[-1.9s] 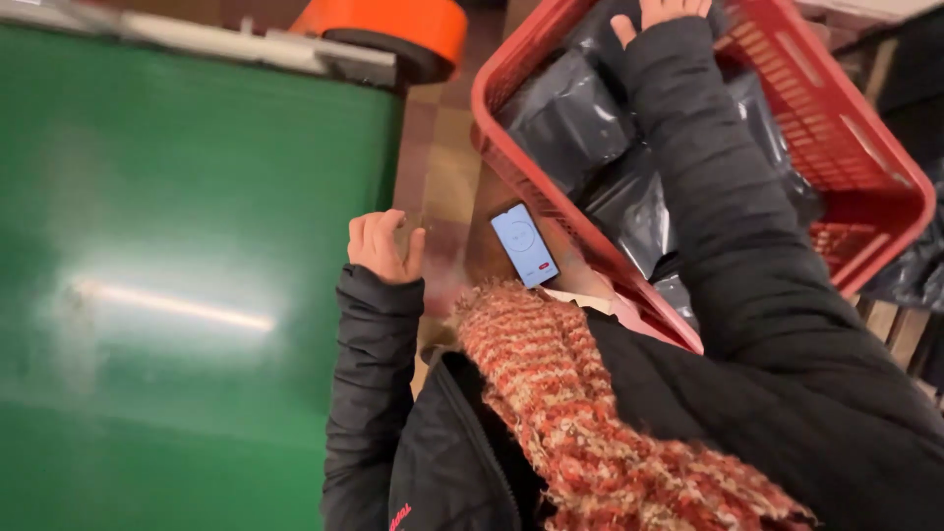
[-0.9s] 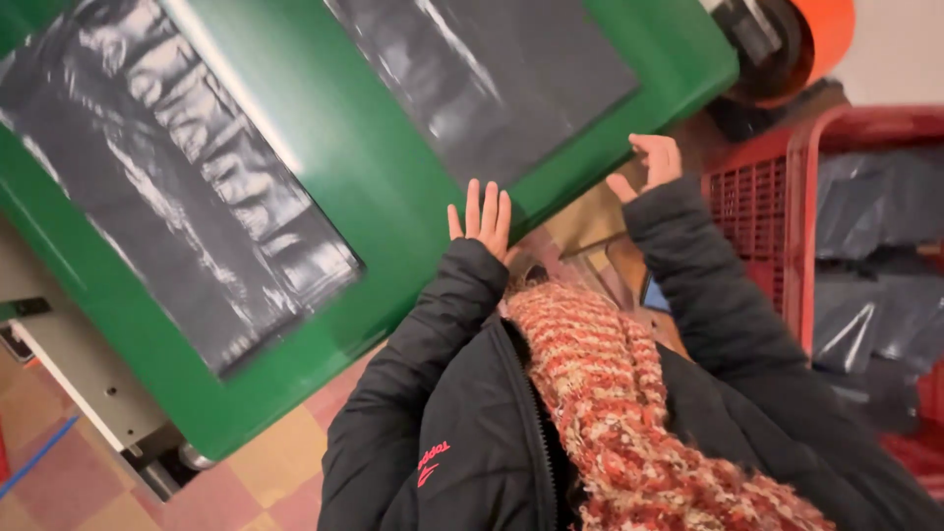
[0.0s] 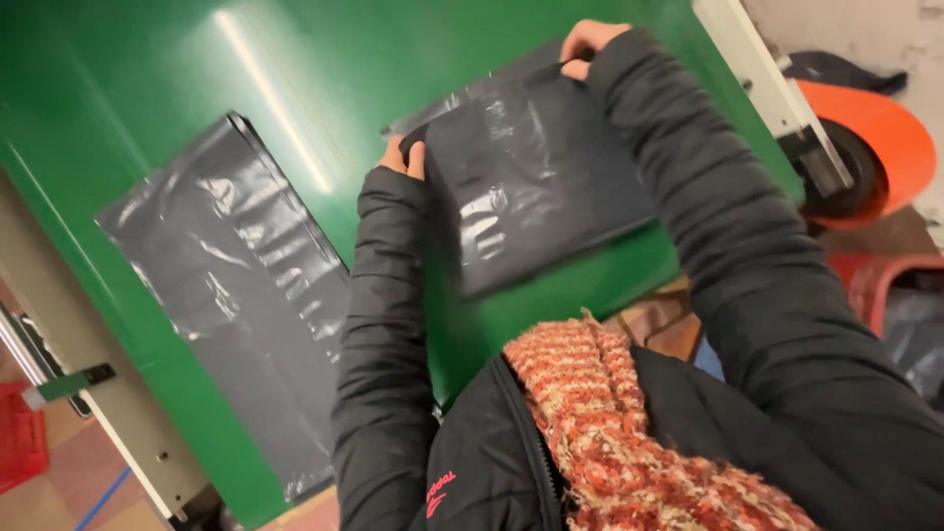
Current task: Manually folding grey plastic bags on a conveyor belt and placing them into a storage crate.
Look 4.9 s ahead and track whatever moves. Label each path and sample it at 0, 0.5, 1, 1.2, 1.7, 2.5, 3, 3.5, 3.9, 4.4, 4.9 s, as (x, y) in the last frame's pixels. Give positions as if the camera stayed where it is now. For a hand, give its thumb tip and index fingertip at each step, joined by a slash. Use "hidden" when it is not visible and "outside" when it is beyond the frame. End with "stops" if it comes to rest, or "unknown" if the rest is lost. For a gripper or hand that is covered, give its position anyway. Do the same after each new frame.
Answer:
grey plastic bag: (538, 174) (520, 169) (528, 204) (531, 210) (573, 216) stops
grey plastic bag: (243, 295) (243, 295) (243, 295) (243, 295) (243, 295) (287, 349) (324, 395) (315, 358) (322, 270) (306, 260) (318, 283)
left hand: (418, 145)/(407, 136) (447, 148)/(417, 126) (401, 224)/(454, 214) (478, 265)/(428, 234) (547, 243)/(549, 254) (472, 360)/(424, 321) (393, 441)/(369, 426) (327, 476)/(325, 456) (206, 269)/(192, 265) (255, 261)/(225, 251) (232, 291)/(256, 278)
right hand: (565, 68)/(568, 54) (529, 95)/(531, 69) (605, 211)/(597, 207) (606, 211)/(598, 209) (577, 284)/(560, 277) (590, 261)/(607, 231) (444, 418)/(410, 390) (474, 372)/(453, 367) (312, 189)/(311, 173) (306, 192)/(297, 160) (354, 298)/(345, 295)

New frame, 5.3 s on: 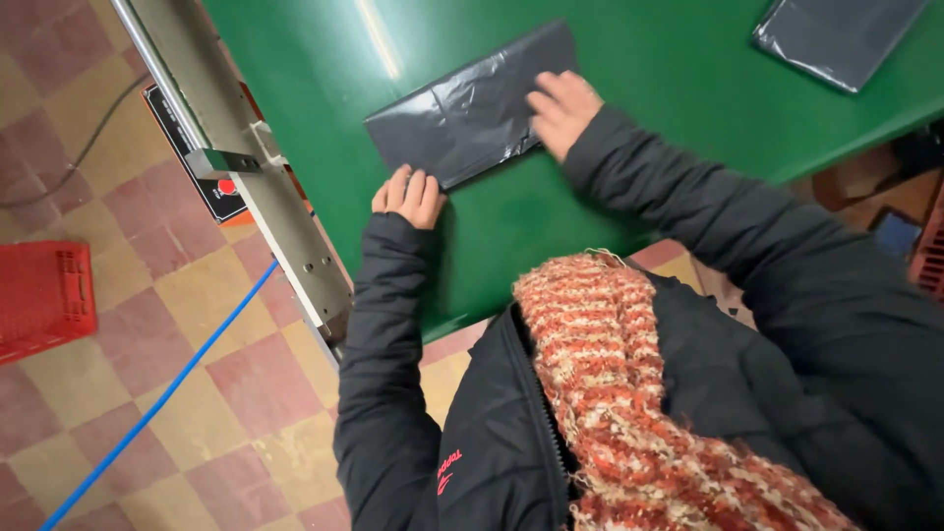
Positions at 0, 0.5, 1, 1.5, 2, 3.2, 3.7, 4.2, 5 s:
grey plastic bag: (472, 111) (511, 134) (511, 116) (821, 15) outside hidden hidden hidden hidden
left hand: (440, 195)/(431, 175) (443, 130)/(447, 169) (483, 114)/(466, 108) outside outside (909, 14)/outside (811, 72)/(810, 51) (770, 184)/(778, 149) (769, 143)/(805, 92)
right hand: (546, 132)/(537, 116) (546, 172)/(533, 145) (541, 139)/(551, 128) outside outside unknown

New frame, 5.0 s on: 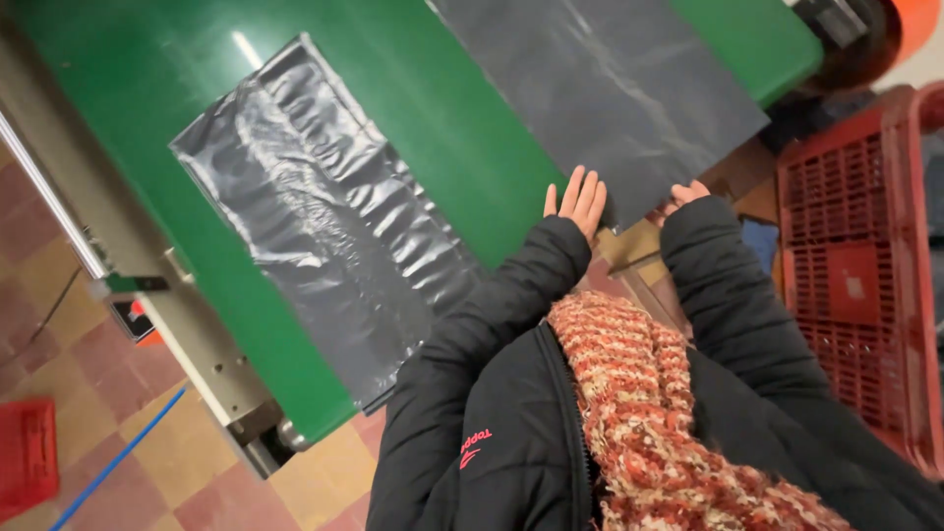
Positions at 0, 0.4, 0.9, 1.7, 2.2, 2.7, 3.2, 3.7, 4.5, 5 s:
grey plastic bag: (605, 89) (598, 107) (545, 104) (553, 100) (569, 114) (601, 128) (604, 112) (614, 105) stops
grey plastic bag: (325, 221) (325, 221) (325, 221) (325, 221) (325, 221) (325, 221) (325, 221) (336, 234) (367, 228) (356, 202)
left hand: (591, 223)/(598, 182) (632, 217)/(637, 197) (453, 86)/(437, 74) (469, 114)/(502, 104) (524, 186)/(492, 162) (575, 148)/(566, 163) (565, 112)/(544, 119) (454, 353)/(411, 312) (268, 262)/(270, 261) (231, 191)/(223, 193)
right hand: (678, 185)/(674, 174) (764, 162)/(754, 147) (580, 22)/outside (557, 36)/(558, 24) (631, 120)/(623, 118) (599, 187)/(588, 183) (622, 145)/(615, 137) (489, 290)/(464, 283) (412, 161)/(413, 149) (337, 109)/(330, 86)

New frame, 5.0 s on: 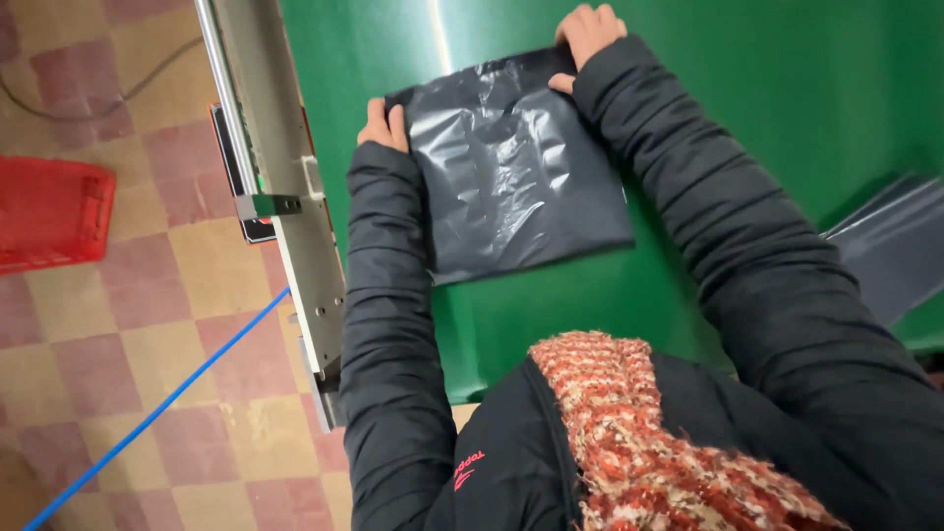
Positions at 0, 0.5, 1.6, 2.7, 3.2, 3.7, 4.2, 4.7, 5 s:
grey plastic bag: (509, 170) (532, 191) (517, 205) (563, 209) (671, 187) outside outside outside outside
left hand: (394, 107)/(383, 101) (407, 157)/(464, 144) (375, 171)/(439, 168) (531, 206)/(515, 200) (619, 157)/(609, 123) (882, 156)/(843, 94) (880, 286)/(851, 269) outside (905, 390)/(913, 358)

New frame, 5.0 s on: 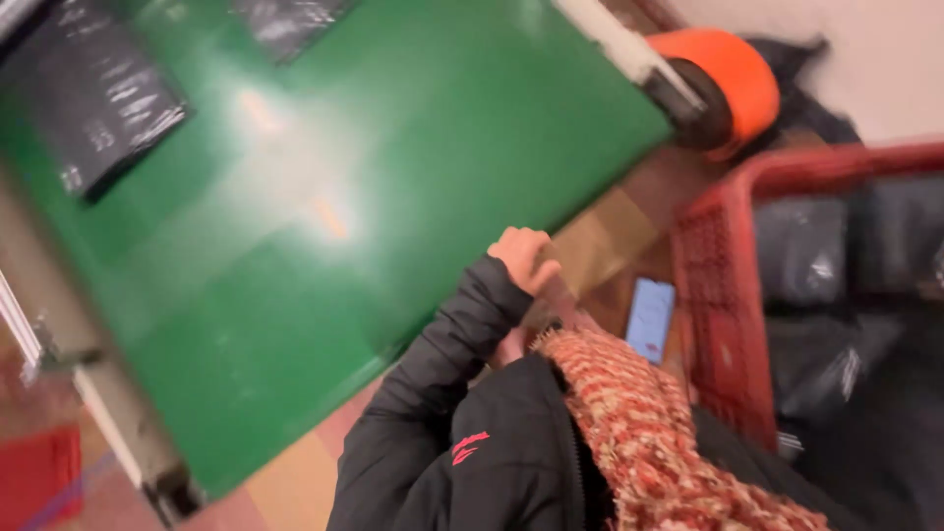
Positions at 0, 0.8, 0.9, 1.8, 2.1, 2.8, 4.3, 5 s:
grey plastic bag: (292, 22) (540, 115) (540, 121) (511, 146) (523, 136) (510, 161) (565, 157) (565, 157)
grey plastic bag: (91, 91) (91, 91) (91, 91) (91, 91) (91, 91) (91, 91) (91, 91) (245, 343)
left hand: (551, 264)/(541, 240) (535, 266)/(536, 233) (542, 265)/(545, 228) (432, 149)/(432, 144) (452, 169)/(447, 156) (436, 178)/(474, 170) (526, 202)/(498, 176) (373, 359)/(349, 332)
right hand: (635, 206)/(654, 154) (671, 167)/(709, 168) (682, 169)/(716, 165) (554, 60)/(552, 68) (576, 89)/(584, 86) (548, 108)/(542, 88) (615, 171)/(636, 151) (391, 323)/(370, 313)

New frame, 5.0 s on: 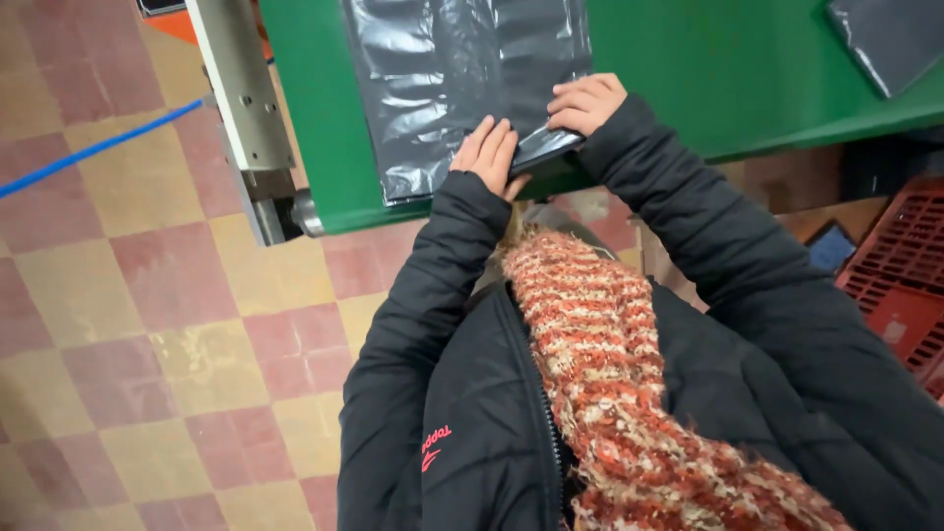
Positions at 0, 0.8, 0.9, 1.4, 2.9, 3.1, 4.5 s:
grey plastic bag: (472, 86) outside outside outside (551, 4) (588, 11) (926, 58)
left hand: (520, 178)/(510, 133) outside outside outside outside outside outside
right hand: (567, 145)/(552, 120) outside outside outside (573, 34)/(572, 23) (625, 28)/(644, 13) (935, 96)/outside

